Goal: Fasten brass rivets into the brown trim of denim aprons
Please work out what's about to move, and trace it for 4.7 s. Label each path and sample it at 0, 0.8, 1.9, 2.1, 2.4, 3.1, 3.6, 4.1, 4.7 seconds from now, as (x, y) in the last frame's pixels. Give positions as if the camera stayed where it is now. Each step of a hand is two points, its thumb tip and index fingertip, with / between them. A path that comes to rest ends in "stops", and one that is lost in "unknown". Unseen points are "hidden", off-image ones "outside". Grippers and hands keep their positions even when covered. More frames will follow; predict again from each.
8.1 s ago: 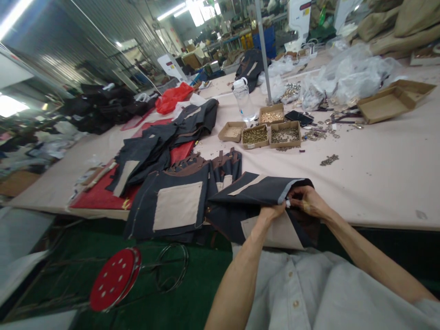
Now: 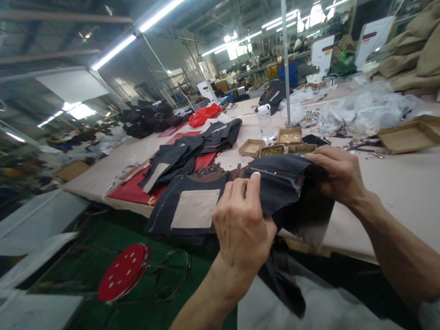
dark denim apron with brown trim and beige pocket: (282, 197) (294, 193) (293, 206) (288, 197) (285, 203) stops
left hand: (257, 204)/(265, 179) (261, 153)/(262, 147) (277, 200)/(276, 181) (319, 223)/(335, 215) (305, 228)/(306, 220) (308, 226)/(313, 226) (309, 226)/(310, 224) (312, 225)/(314, 224) (313, 224)/(312, 220)
right hand: (311, 171)/(302, 163) (302, 172)/(298, 143) (321, 237)/(311, 209) (318, 239)/(312, 209) (322, 240)/(314, 215) (329, 229)/(325, 225) (328, 227)/(325, 224) (328, 225)/(325, 221) (330, 223)/(327, 218)

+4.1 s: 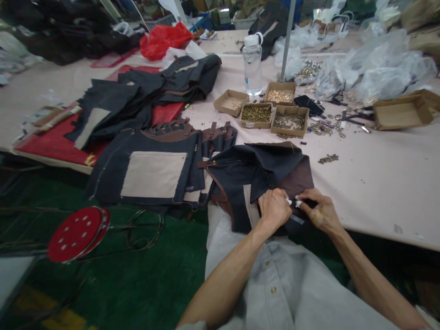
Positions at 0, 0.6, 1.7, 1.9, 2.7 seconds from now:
right hand: (301, 204)/(298, 199) (303, 202)/(301, 196) (338, 159)/(337, 160) (339, 161)/(339, 162) (298, 204)/(296, 205)

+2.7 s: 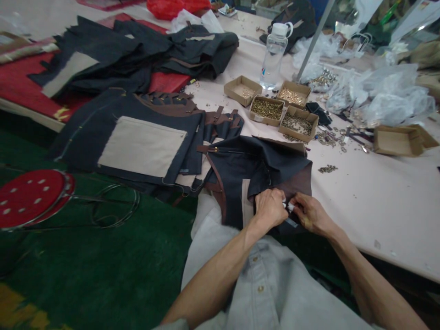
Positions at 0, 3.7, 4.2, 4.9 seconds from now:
left hand: (281, 208)/(284, 202) (272, 200)/(274, 197) (270, 199)/(273, 197) (280, 200)/(281, 195)
right hand: (296, 208)/(293, 208) (338, 142)/(341, 144) (327, 138)/(330, 141) (307, 188)/(307, 183)

